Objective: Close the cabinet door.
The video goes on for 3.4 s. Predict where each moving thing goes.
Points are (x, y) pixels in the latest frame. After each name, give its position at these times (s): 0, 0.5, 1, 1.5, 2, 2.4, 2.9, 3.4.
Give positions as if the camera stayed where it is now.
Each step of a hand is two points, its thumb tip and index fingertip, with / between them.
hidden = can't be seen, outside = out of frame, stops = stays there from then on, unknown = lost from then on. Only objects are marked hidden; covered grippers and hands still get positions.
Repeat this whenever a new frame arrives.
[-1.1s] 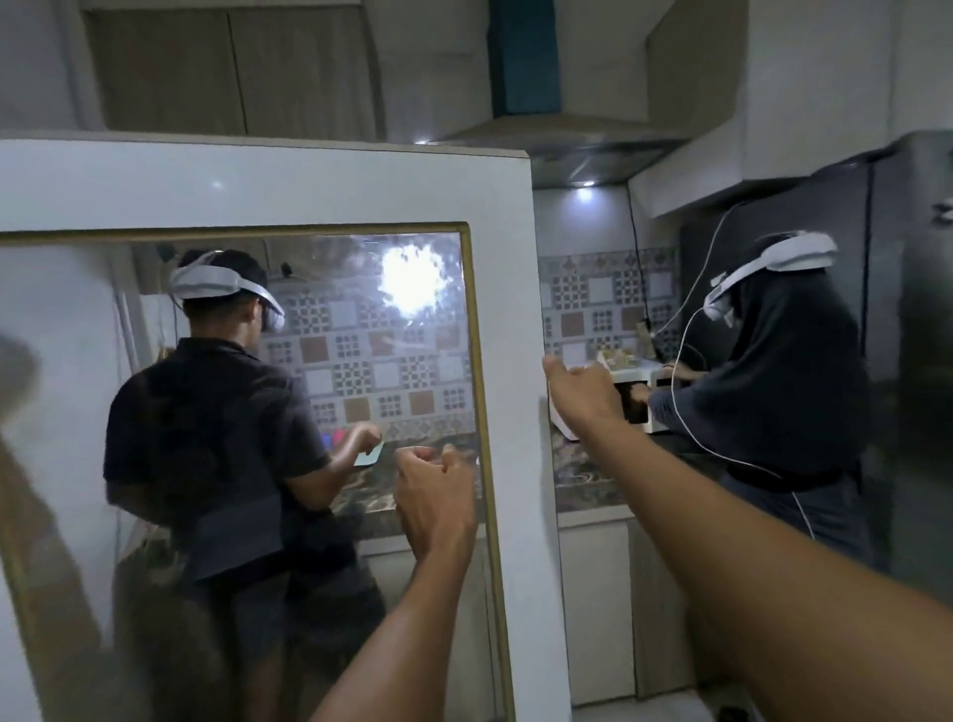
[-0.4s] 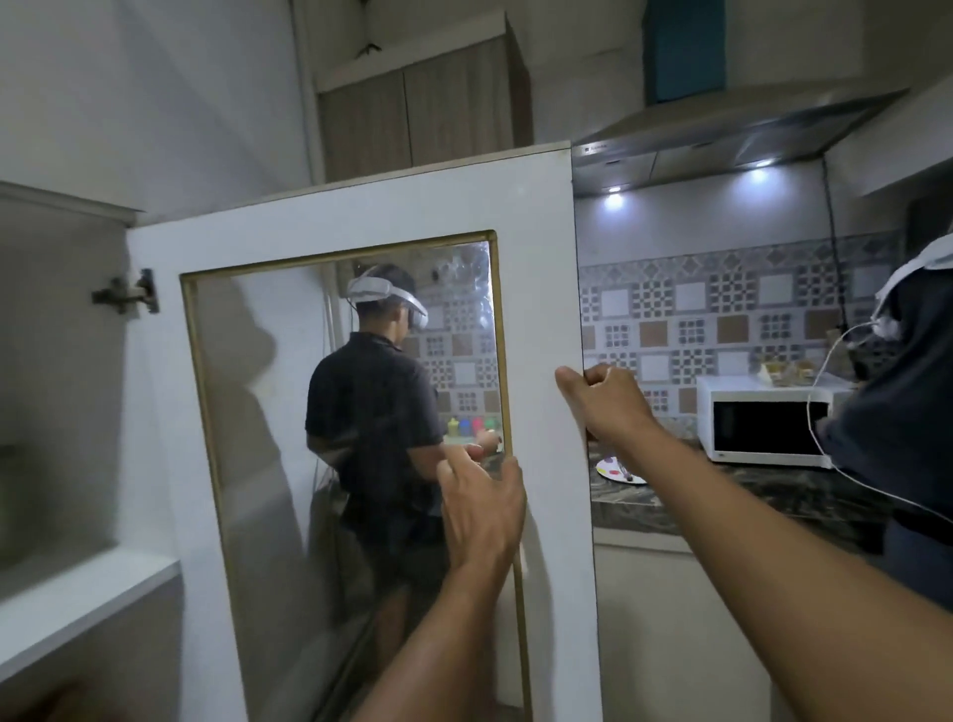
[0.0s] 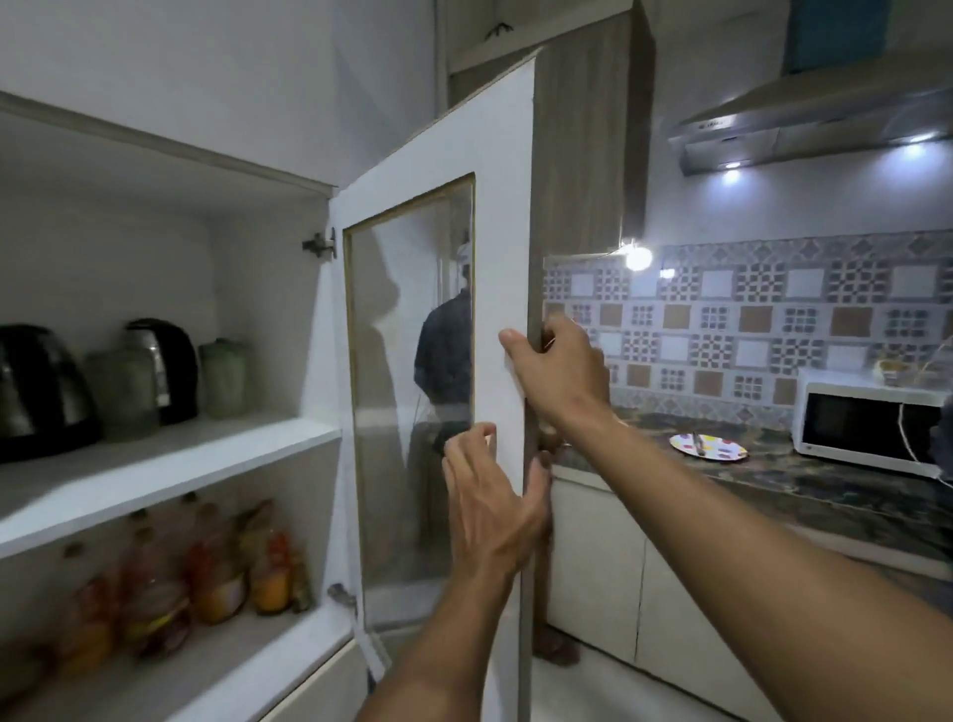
wood-framed glass cabinet door: (417, 432) (259, 436) (205, 414) (182, 409) (184, 409) (191, 408) (201, 404) (201, 404)
left hand: (544, 453)/(499, 427) (116, 479)/(91, 475) outside outside outside outside outside outside
right hand: (502, 324)/(522, 346) outside/(111, 320) outside outside outside outside outside outside

